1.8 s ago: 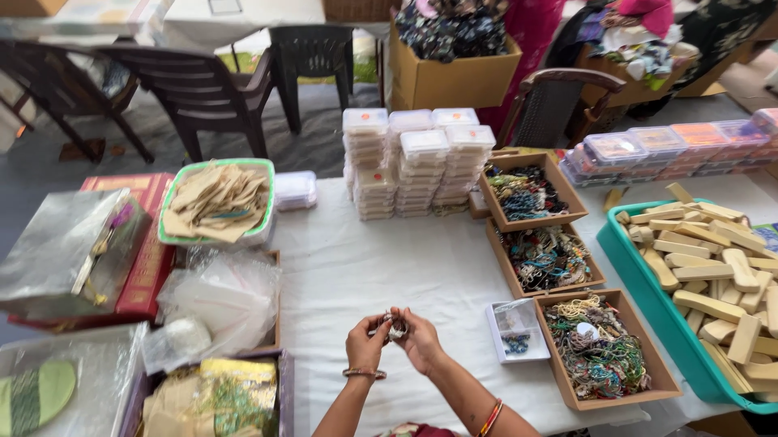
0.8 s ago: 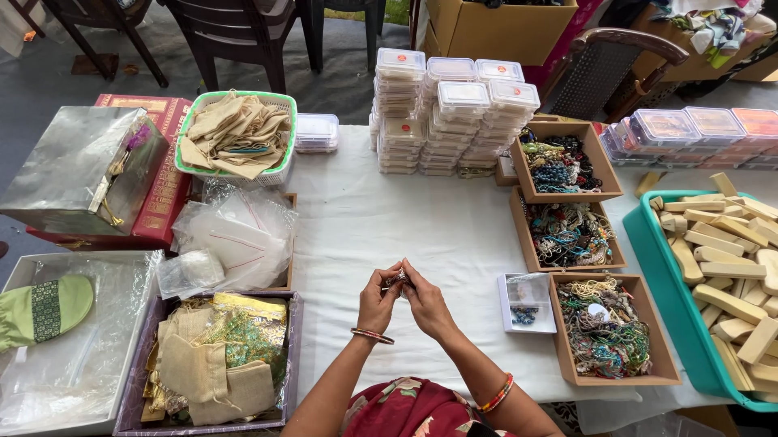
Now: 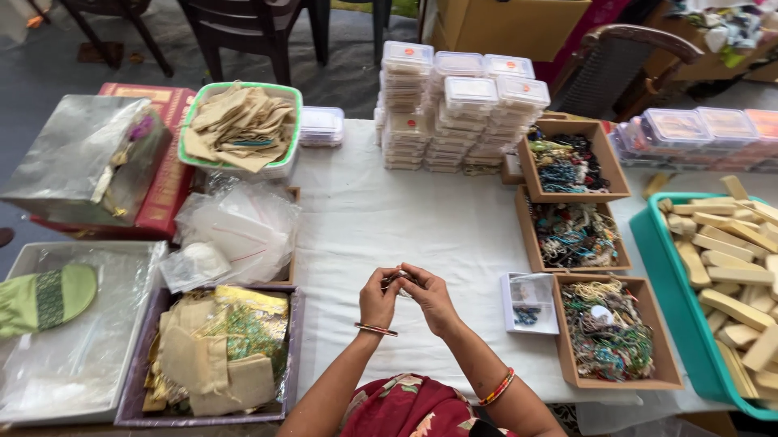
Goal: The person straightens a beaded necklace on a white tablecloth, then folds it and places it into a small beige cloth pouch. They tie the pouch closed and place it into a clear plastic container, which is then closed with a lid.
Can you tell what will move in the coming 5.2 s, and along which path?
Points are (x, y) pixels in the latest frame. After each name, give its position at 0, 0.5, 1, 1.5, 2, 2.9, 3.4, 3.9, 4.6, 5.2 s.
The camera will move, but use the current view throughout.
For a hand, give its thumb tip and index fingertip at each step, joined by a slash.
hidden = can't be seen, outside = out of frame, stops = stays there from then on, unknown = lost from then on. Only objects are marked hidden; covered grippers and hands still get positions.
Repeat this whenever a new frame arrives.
beaded necklace: (395, 278) (399, 298) (413, 305) (410, 302) (415, 310) (424, 310) (429, 313) (407, 293) (404, 295) (409, 281)
small clear zip bag: hidden hidden (249, 221) (397, 263) (407, 297) (402, 298) (402, 297) (406, 297) (405, 294) (410, 279)
left hand: (401, 279)/(399, 273) (331, 256)/(330, 252) (248, 221)/(245, 228) (402, 282)/(398, 271) (418, 335)/(417, 262) (408, 318)/(408, 266) (400, 321)/(402, 271) (424, 316)/(409, 270) (411, 318)/(411, 258) (398, 273)/(398, 263)
right hand: (404, 281)/(401, 265) (407, 288)/(401, 282) (417, 293)/(412, 288) (409, 281)/(404, 284) (412, 292)/(409, 293) (420, 290)/(415, 292) (422, 295)/(419, 295) (435, 277)/(424, 264) (430, 292)/(414, 287) (431, 273)/(431, 271)

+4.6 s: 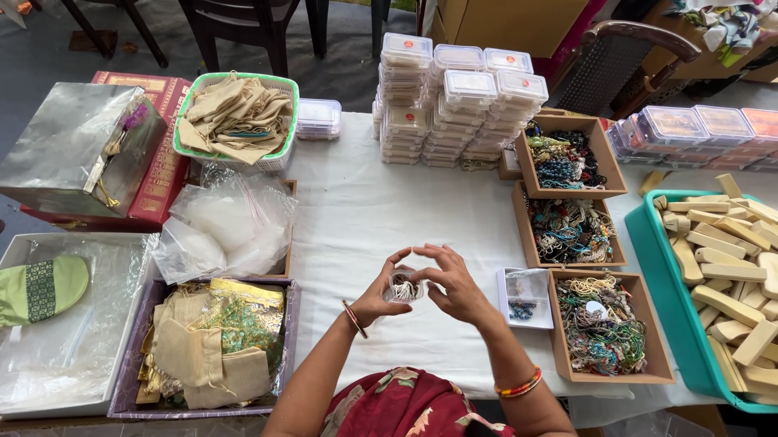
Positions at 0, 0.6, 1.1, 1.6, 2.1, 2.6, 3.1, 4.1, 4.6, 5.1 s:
beaded necklace: (402, 288) (408, 274) (389, 266) (392, 272) (384, 284) (402, 302) (405, 302) hidden hidden (415, 311)
small clear zip bag: (404, 286) (409, 271) (392, 278) (392, 276) (384, 280) (402, 301) (405, 299) (404, 292) (404, 288) (415, 309)
small beige cloth pouch: (190, 354) (190, 354) (190, 354) (190, 354) (190, 354) (190, 354) (181, 352) (404, 288) (406, 278) (394, 261)
left hand: (410, 310)/(409, 250) (396, 265)/(397, 255) (358, 307)/(378, 273) (380, 284)/(378, 286) (376, 277)/(369, 274) (306, 277)/(297, 274) (207, 350)/(203, 350) (393, 276)/(398, 277) (398, 289)/(405, 272) (409, 293)/(418, 273)
right hand: (429, 285)/(413, 279) (430, 265)/(429, 263) (442, 300)/(430, 286) (404, 285)/(411, 288) (390, 278)/(397, 267) (402, 290)/(402, 291) (409, 289)/(408, 291) (414, 311)/(411, 310) (412, 296)/(416, 291) (414, 283)/(422, 281)

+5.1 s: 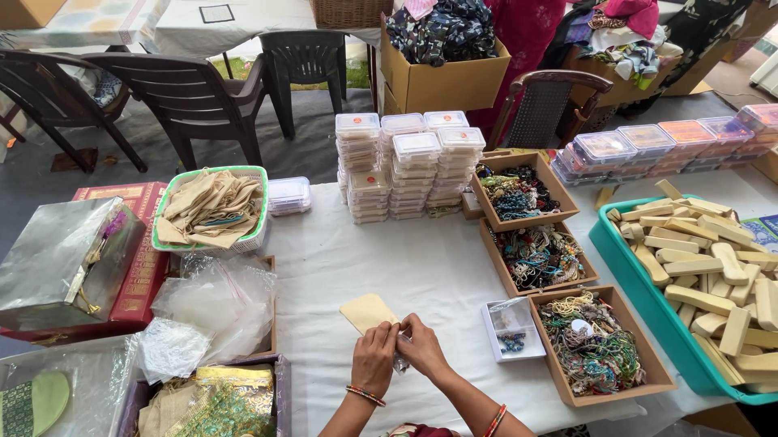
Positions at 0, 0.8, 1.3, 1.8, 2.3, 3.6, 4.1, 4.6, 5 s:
small clear zip bag: (400, 361) (401, 350) (401, 355) (391, 345) (390, 342) (376, 343) hidden hidden hidden
small beige cloth pouch: (370, 316) (389, 312) (384, 317) (377, 312) (379, 310) (363, 313) (362, 321) (391, 326) (390, 329)
left hand: (390, 346)/(395, 324) (382, 337)/(370, 327) (379, 348)/(373, 346) (375, 341)/(373, 336) (382, 340)/(382, 336) (363, 344)/(349, 332) (368, 355)/(355, 339) (378, 349)/(376, 345) (377, 352)/(375, 347)
right hand: (394, 335)/(402, 331) (401, 329)/(399, 328) (403, 341)/(411, 340) (399, 342)/(394, 333) (397, 349)/(393, 330) (387, 349)/(381, 336) (381, 343)/(372, 334) (396, 361)/(390, 345) (388, 361)/(382, 345)

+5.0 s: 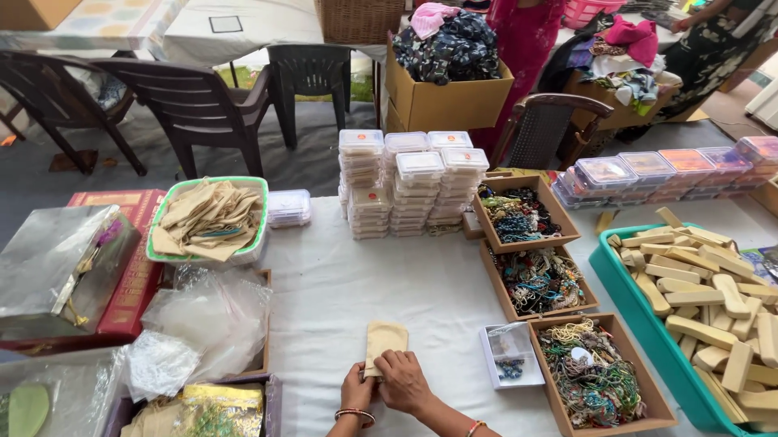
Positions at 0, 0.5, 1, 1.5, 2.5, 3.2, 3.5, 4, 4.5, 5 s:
small beige cloth pouch: (387, 347) (383, 339) (386, 343) (393, 367) (392, 347) (390, 347) (387, 347) (388, 348) (392, 358) (391, 348)
left hand: (371, 370)/(370, 364) (374, 366)/(371, 355) (376, 372)/(376, 355) (378, 352)/(374, 356) (383, 382)/(381, 368) (385, 383)/(384, 369) (388, 381)/(386, 372) (385, 390)/(387, 365) (383, 390)/(384, 378) (379, 388)/(382, 380)
right hand: (383, 380)/(378, 364) (381, 366)/(380, 350) (403, 363)/(394, 354) (408, 351)/(407, 343) (395, 386)/(389, 366) (392, 375)/(393, 358) (389, 373)/(393, 357) (377, 358)/(377, 330) (374, 356)/(376, 325) (380, 368)/(380, 338)

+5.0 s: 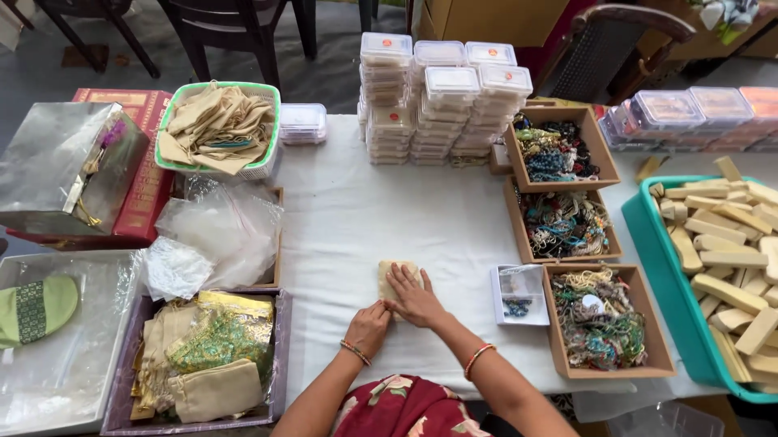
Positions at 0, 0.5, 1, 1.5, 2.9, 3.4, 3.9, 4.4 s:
small beige cloth pouch: (399, 283) (401, 308) (406, 292) (424, 268) (400, 270) (401, 269) (403, 270) (404, 264)
left hand: (384, 319)/(388, 311) (409, 296)/(401, 286) (403, 280)/(404, 272) (419, 270)/(418, 261) (373, 293)/(375, 274) (377, 287)/(379, 282) (393, 287)/(393, 275) (395, 285)/(401, 273)
right hand: (386, 301)/(389, 272) (410, 294)/(406, 278) (411, 287)/(425, 255) (438, 278)/(430, 271) (422, 294)/(420, 278) (424, 291)/(420, 286) (405, 291)/(404, 290) (403, 287)/(401, 282)

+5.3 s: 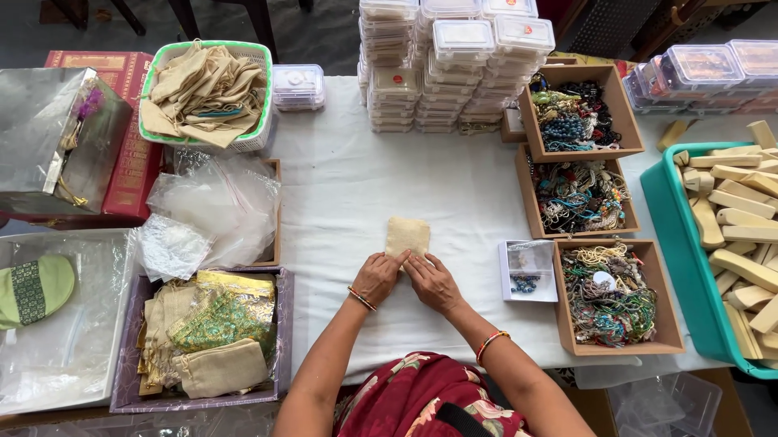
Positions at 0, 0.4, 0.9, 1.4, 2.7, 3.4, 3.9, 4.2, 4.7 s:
small beige cloth pouch: (407, 240) (404, 250) (404, 273) (405, 274) (412, 275) (410, 277) (409, 278) stops
left hand: (396, 269)/(408, 247) (397, 271)/(398, 262) (400, 299)/(405, 292) (393, 299)/(399, 293) (405, 272)/(405, 261) (399, 274)/(393, 260) (406, 275)/(396, 267) (399, 273)/(395, 270) (395, 281)/(395, 270)
right hand: (413, 273)/(406, 260) (404, 274)/(399, 260) (417, 303)/(404, 296) (421, 302)/(412, 294) (425, 272)/(423, 280) (420, 273)/(420, 272) (416, 275)/(418, 270) (420, 273)/(419, 270) (419, 280)/(421, 272)

